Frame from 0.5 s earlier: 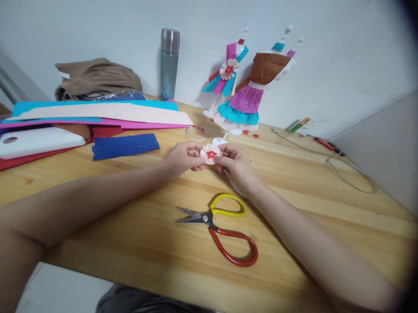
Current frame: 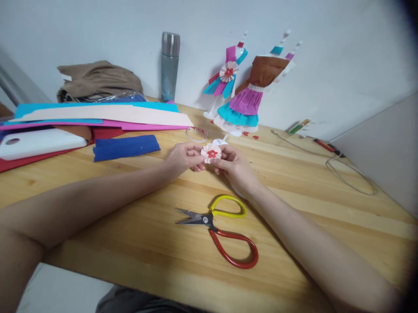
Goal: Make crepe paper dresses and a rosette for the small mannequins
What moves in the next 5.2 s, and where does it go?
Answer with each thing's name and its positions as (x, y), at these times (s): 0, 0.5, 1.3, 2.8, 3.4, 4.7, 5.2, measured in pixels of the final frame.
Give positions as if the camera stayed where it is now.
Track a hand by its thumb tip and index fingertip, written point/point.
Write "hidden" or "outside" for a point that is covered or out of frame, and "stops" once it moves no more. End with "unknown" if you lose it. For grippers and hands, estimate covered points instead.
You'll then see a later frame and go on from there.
left hand: (207, 159)/(206, 153) (212, 159)/(205, 160) (208, 163)/(205, 161) (208, 163)/(204, 162) (205, 157)/(204, 154) (210, 158)/(209, 156) (205, 155)/(204, 151)

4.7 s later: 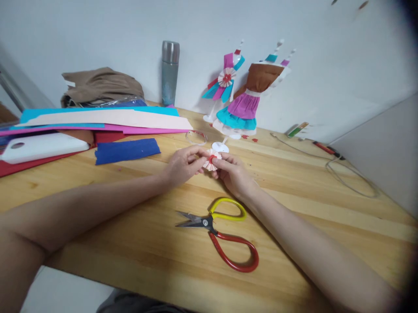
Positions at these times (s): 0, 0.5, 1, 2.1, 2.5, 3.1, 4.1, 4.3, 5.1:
left hand: (209, 161)/(208, 159) (204, 158)/(204, 154) (204, 162)/(204, 159) (206, 157)/(202, 155) (207, 157)/(209, 150) (206, 158)/(209, 156) (206, 162)/(207, 148) (205, 158)/(204, 148) (212, 164)/(204, 161)

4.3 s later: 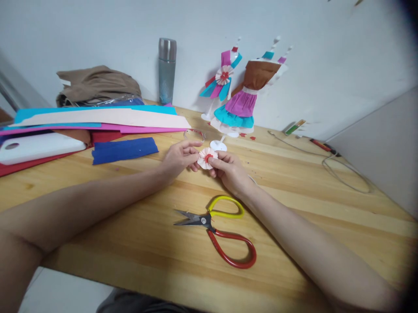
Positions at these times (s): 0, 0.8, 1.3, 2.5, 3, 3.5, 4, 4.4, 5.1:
pale pink paper rosette with red center: (208, 158) (205, 158) (204, 156) (207, 168) stops
left hand: (203, 157)/(202, 146) (210, 163)/(202, 159) (205, 161)/(205, 154) (208, 179)/(209, 173) (209, 176)/(208, 171) (210, 170)/(209, 170) (211, 169)/(207, 172) (214, 166)/(206, 170) (213, 169)/(205, 173)
right hand: (206, 160)/(205, 163) (209, 156)/(208, 165) (207, 154)/(206, 167) (229, 143)/(228, 142) (209, 167)/(205, 163) (211, 162)/(214, 169) (207, 165)/(213, 165) (208, 168)/(210, 157) (201, 167)/(211, 164)

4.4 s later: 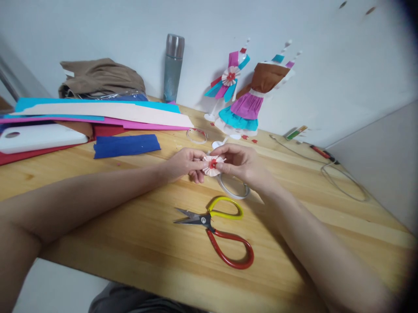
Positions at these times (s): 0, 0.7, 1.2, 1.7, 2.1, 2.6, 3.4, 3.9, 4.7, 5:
left hand: (216, 166)/(208, 170) (215, 169)/(207, 172) (215, 166)/(208, 169) (211, 162)/(210, 162) (213, 159)/(206, 163) (210, 149)/(206, 161) (212, 159)/(206, 162) (214, 163)/(209, 164) (215, 161)/(208, 165) (218, 164)/(208, 168)
right hand: (211, 167)/(213, 157) (204, 167)/(214, 164) (217, 152)/(217, 164) (209, 154)/(217, 169) (206, 163)/(218, 177) (209, 164)/(219, 177) (212, 159)/(219, 170) (210, 162)/(216, 165) stops

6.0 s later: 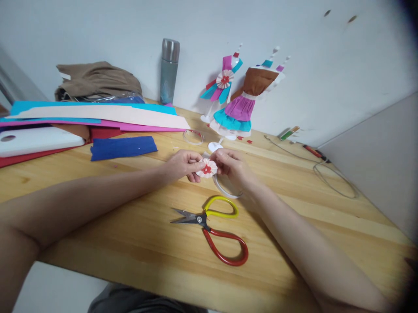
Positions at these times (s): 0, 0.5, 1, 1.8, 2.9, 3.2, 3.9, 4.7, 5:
pale pink paper rosette with red center: (207, 168) (209, 161) (207, 161) (205, 152) (243, 106) stops
left hand: (212, 168)/(204, 172) (212, 158)/(206, 167) (210, 158)/(206, 167) (199, 139)/(203, 160) (208, 114)/(202, 122) (242, 73)/(232, 80) (245, 110)/(247, 94) (251, 108)/(249, 95) (252, 107)/(250, 94)
right hand: (211, 153)/(213, 164) (210, 152)/(216, 159) (209, 151)/(214, 159) (207, 154)/(212, 164) (252, 107)/(251, 118) (250, 103)/(250, 115) (249, 104)/(252, 117) (253, 104)/(252, 115) (260, 99)/(252, 99)

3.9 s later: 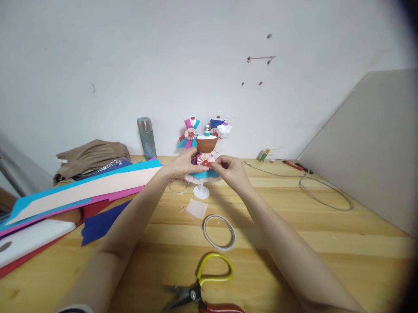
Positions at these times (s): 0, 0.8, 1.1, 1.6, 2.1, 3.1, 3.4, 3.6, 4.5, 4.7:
pale pink paper rosette with red center: (206, 162) (207, 162) (207, 162) (205, 163) (206, 162) (208, 163) (207, 163) (207, 164) (212, 164) (215, 162)
left hand: (208, 169)/(209, 152) (212, 167)/(210, 153) (213, 166)/(211, 152) (211, 164)/(208, 155) (212, 165)/(209, 157) (210, 166)/(208, 162) (212, 166)/(208, 161) (208, 165)/(208, 145) (185, 138)/(184, 140) (170, 123)/(169, 128)
right hand: (210, 164)/(217, 171) (213, 163)/(216, 170) (216, 160)/(212, 156) (213, 162)/(210, 158) (212, 162)/(211, 158) (211, 164)/(213, 160) (212, 163)/(213, 160) (211, 163)/(212, 160) (202, 174)/(204, 158) (205, 170)/(208, 159)

